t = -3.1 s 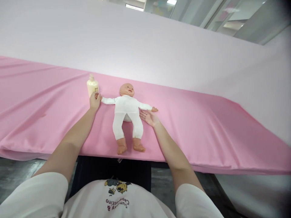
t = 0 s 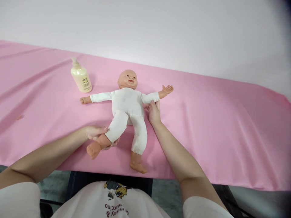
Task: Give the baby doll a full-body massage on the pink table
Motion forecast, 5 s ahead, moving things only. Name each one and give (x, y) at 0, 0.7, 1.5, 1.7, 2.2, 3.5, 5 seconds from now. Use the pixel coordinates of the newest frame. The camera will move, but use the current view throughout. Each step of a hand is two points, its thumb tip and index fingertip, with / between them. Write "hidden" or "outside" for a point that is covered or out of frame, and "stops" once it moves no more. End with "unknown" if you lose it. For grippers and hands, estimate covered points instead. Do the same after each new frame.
left hand: (110, 126)/(118, 140) (107, 109)/(116, 126) (87, 153)/(111, 152) (100, 134)/(114, 142) (108, 115)/(117, 123) (109, 117)/(118, 126) (109, 120)/(120, 129)
right hand: (150, 100)/(152, 101) (138, 108)/(138, 101) (151, 99)/(152, 99) (151, 99)/(152, 99) (139, 108)/(135, 102) stops

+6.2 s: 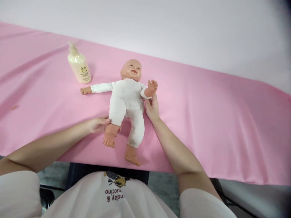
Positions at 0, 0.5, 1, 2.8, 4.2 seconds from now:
left hand: (109, 121)/(120, 126) (110, 116)/(121, 120) (105, 135)/(118, 140) unknown
right hand: (145, 98)/(146, 89) (140, 102)/(137, 94) unknown

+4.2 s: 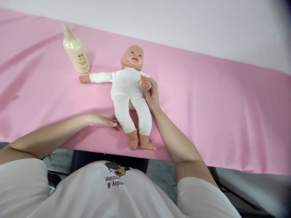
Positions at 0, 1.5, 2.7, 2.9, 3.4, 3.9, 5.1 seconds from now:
left hand: (117, 125)/(128, 120) (108, 112)/(116, 124) (104, 96)/(114, 115) (106, 110)/(118, 123) (100, 120)/(119, 126) (111, 103)/(122, 112) (110, 105)/(122, 112)
right hand: (144, 90)/(146, 79) (151, 87)/(154, 77) (141, 92)/(140, 83) (151, 86)/(155, 78) (150, 85)/(157, 80) (141, 93)/(139, 86) (143, 93)/(139, 84)

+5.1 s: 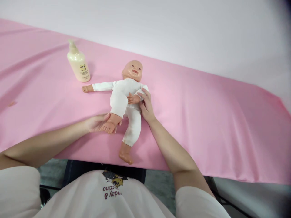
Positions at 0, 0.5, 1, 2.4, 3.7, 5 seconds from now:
left hand: (109, 113)/(120, 120) (103, 139)/(121, 141) (106, 115)/(119, 123) (107, 141)/(119, 144) (106, 142)/(106, 159) (109, 133)/(113, 139)
right hand: (140, 102)/(137, 94) (158, 95)/(155, 87) (150, 96)/(146, 88) (150, 94)/(147, 88) (159, 94)/(152, 86) (142, 100)/(144, 89)

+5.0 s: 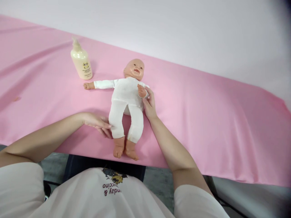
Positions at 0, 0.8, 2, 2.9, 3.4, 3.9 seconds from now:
left hand: (111, 130)/(114, 137) (114, 114)/(121, 115) (96, 86)/(101, 88) (110, 77)/(104, 75) (111, 79)/(107, 73) (116, 81)/(118, 75)
right hand: (144, 98)/(145, 88) (140, 100)/(141, 91) (162, 92)/(165, 89) (135, 107)/(129, 109) (156, 141)/(132, 134) (154, 114)/(138, 120)

